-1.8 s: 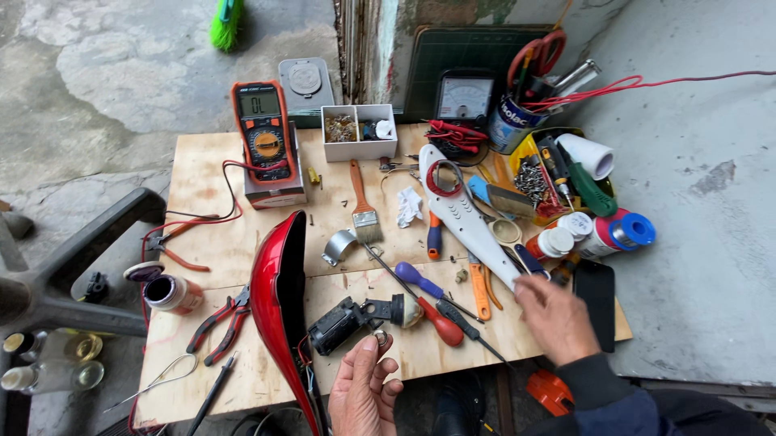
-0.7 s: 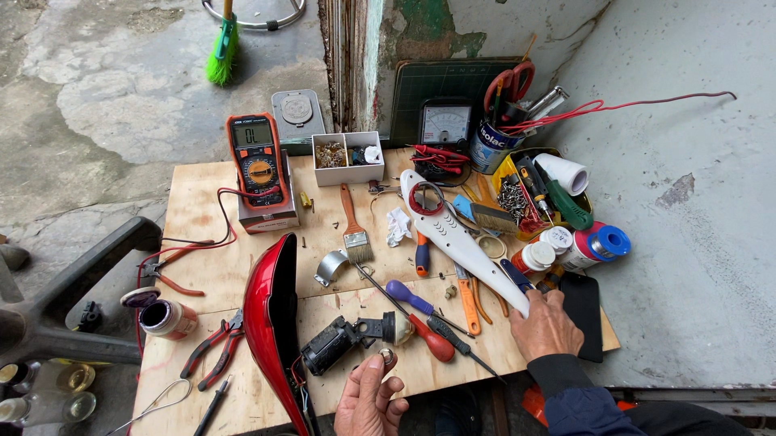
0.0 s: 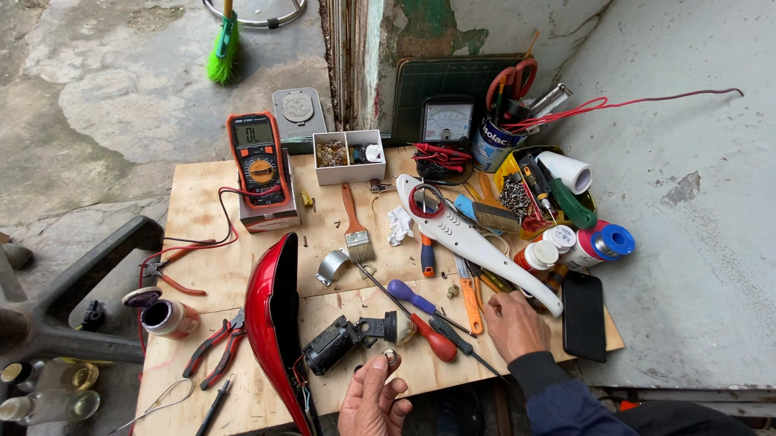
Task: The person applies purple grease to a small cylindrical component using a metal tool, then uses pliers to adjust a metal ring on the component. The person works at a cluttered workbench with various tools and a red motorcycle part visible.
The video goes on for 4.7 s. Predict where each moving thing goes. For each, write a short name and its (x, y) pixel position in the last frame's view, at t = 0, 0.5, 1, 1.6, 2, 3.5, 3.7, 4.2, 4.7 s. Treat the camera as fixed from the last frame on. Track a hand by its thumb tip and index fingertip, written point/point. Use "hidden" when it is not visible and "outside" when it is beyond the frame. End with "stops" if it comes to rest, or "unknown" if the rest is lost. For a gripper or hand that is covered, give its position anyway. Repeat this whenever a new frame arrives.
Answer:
orange-handled needle-nose pliers: (479, 281) (492, 309) (497, 323) (378, 412) outside outside outside stops
small metal ring: (392, 360) (395, 360) (399, 360) (392, 365) (356, 384) (347, 385) (346, 384) (350, 386) (354, 387)
left hand: (380, 359)/(383, 356) (384, 360)/(388, 357) (389, 358)/(391, 356) (380, 363)/(387, 365) (346, 384)/(351, 384) (339, 384)/(348, 383) (341, 385)/(350, 383) (346, 385)/(353, 383) (348, 386)/(357, 382)
right hand: (488, 305)/(493, 312) (503, 348)/(505, 352) (492, 326)/(504, 332) (443, 396)/(437, 393) (402, 423)/(393, 392) (404, 427)/(396, 386) (409, 425)/(399, 384) stops

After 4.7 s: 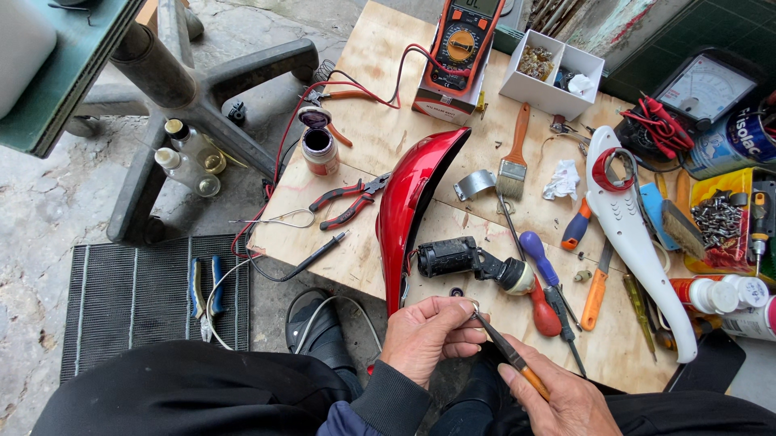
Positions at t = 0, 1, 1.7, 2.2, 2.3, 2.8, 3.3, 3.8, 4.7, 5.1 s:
orange-handled needle-nose pliers: (515, 358) (519, 361) (519, 358) (513, 360) (504, 361) (506, 359) (534, 341) (561, 310) (542, 305) (542, 306)
small metal ring: (473, 309) (476, 312) (476, 310) (469, 299) (469, 298) (468, 296) (494, 301) (518, 322) (499, 327) (496, 326)
left hand: (471, 305)/(474, 306) (475, 310)/(476, 308) (473, 306)/(478, 310) (465, 300)/(465, 297) (467, 300)/(467, 297) (465, 299)/(464, 295) (486, 311)/(489, 298) (520, 336)/(521, 324) (490, 325)/(491, 340) (486, 321)/(488, 332)
right hand: (505, 374)/(501, 330) (509, 378)/(504, 335) (510, 375)/(510, 331) (500, 376)/(487, 367) (490, 379)/(479, 369) (493, 374)/(473, 373) (516, 356)/(492, 361) (524, 329)/(516, 336) (512, 323)/(506, 337) (514, 325)/(509, 346)

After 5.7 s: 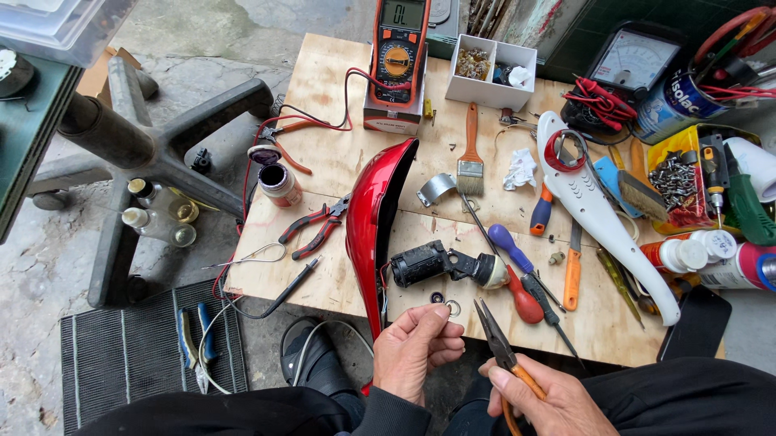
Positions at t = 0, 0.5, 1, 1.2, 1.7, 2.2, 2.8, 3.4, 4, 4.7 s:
orange-handled needle-nose pliers: (504, 356) (522, 304) (521, 302) (511, 306) (555, 304) (514, 328) (502, 351) (502, 360) (500, 354) (546, 340)
small metal ring: (452, 309) (487, 323) (490, 323) (482, 327) (455, 327) (438, 324) (446, 328) (447, 330) (447, 329) (459, 332)
left hand: (444, 307)/(447, 312) (482, 336)/(487, 327) (466, 324)/(471, 313) (471, 330)/(471, 327) (452, 329)/(453, 331) (437, 327)/(434, 332) (446, 330)/(451, 335) (447, 331)/(450, 336) (447, 331)/(451, 337) (458, 337)/(460, 342)
right hand: (494, 369)/(497, 409) (506, 317)/(503, 353) (501, 322)/(502, 354) (494, 325)/(498, 358) (535, 316)/(518, 323) (488, 320)/(488, 309) (478, 343)/(478, 327) (474, 348)/(475, 329) (474, 346)/(475, 327) (531, 331)/(510, 331)

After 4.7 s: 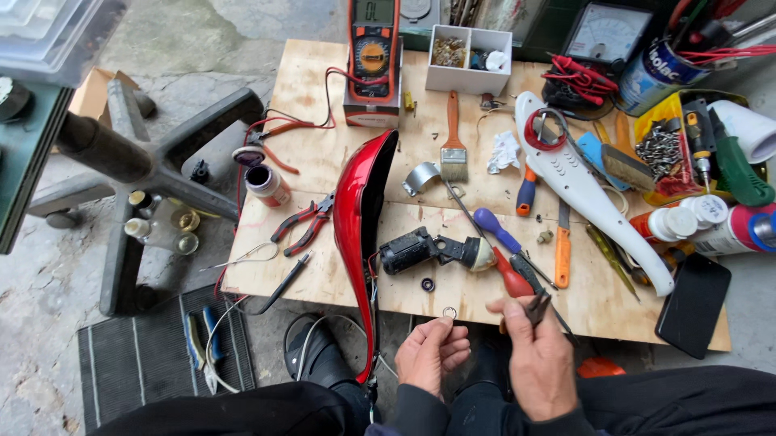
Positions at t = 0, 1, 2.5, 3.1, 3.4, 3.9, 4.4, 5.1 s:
orange-handled needle-nose pliers: (529, 312) (526, 317) (508, 301) (500, 296) (512, 289) (525, 296) (517, 293) (517, 291)
small metal ring: (449, 314) (477, 310) (465, 306) (460, 298) (468, 287) (478, 291) (470, 294) (472, 295)
small dark round bearing: (427, 285) (427, 285) (427, 285) (426, 285) (427, 283) (465, 295) (469, 296) (472, 297)
left hand: (448, 319)/(451, 324) (465, 317)/(469, 321) (421, 308)/(412, 289) (428, 294)/(417, 276) (430, 289)/(421, 281) (471, 306)/(459, 291) (472, 307)/(465, 289) (474, 308)/(466, 290)
right hand: (513, 305)/(495, 307) (479, 319)/(482, 299) (473, 300)/(476, 312) (466, 293)/(469, 304) (477, 282)/(477, 290) (485, 289)/(484, 294) (478, 290)/(477, 293) (476, 290)/(479, 299)

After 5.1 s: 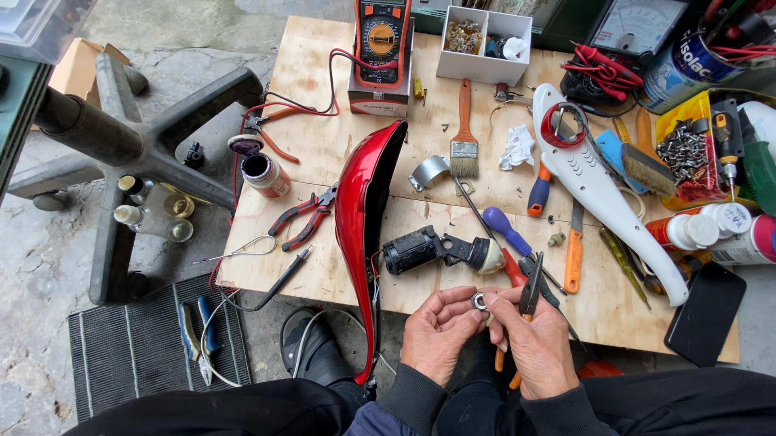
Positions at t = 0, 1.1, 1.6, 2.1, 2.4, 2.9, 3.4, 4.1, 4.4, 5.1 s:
orange-handled needle-nose pliers: (529, 299) (522, 299) (519, 300) (518, 298) (518, 298) (512, 306) (508, 313) (512, 308) stops
small metal ring: (480, 300) (476, 302) (470, 298) (472, 298) (473, 299) (470, 298) stops
small dark round bearing: (480, 302) (476, 303) (470, 299) (472, 299) (473, 301) (470, 299) stops
left hand: (482, 314)/(474, 294) (470, 303)/(466, 296) (465, 299)/(462, 290) (467, 301)/(465, 292) (471, 304)/(470, 293) (465, 301)/(465, 292) (467, 299)/(466, 290) (465, 295)/(462, 282) (450, 293)/(463, 282) (464, 304)/(462, 283)
right hand: (485, 296)/(487, 305) (481, 298)/(480, 298) (482, 298)/(475, 292) (480, 301)/(479, 297) (480, 304)/(479, 300) (475, 307)/(474, 302) (472, 306)/(476, 299) (476, 302)/(475, 294) stops

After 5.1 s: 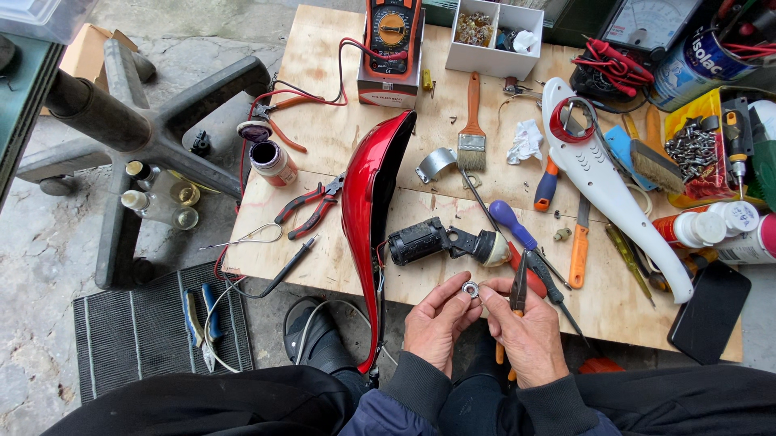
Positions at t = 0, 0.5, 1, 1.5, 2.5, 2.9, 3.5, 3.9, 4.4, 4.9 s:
orange-handled needle-nose pliers: (518, 296) (515, 296) (514, 289) (512, 284) (494, 290) (483, 291) (486, 293) (481, 296) (496, 297) (478, 295)
small metal ring: (469, 289) (448, 282) stops
small dark round bearing: (469, 289) (448, 282) stops
left hand: (469, 295)/(467, 276) (447, 284)/(446, 278) (447, 293)/(438, 278) (451, 293)/(440, 273) (449, 287)/(440, 276) stops
right hand: (482, 289)/(480, 287) (487, 301)/(486, 288) (499, 299)/(496, 286) (490, 280)/(488, 269) (472, 282)/(476, 270) (462, 288)/(462, 276) (466, 285)/(468, 271) (459, 293)/(460, 288) (470, 287)/(475, 271) (458, 292)/(460, 276)

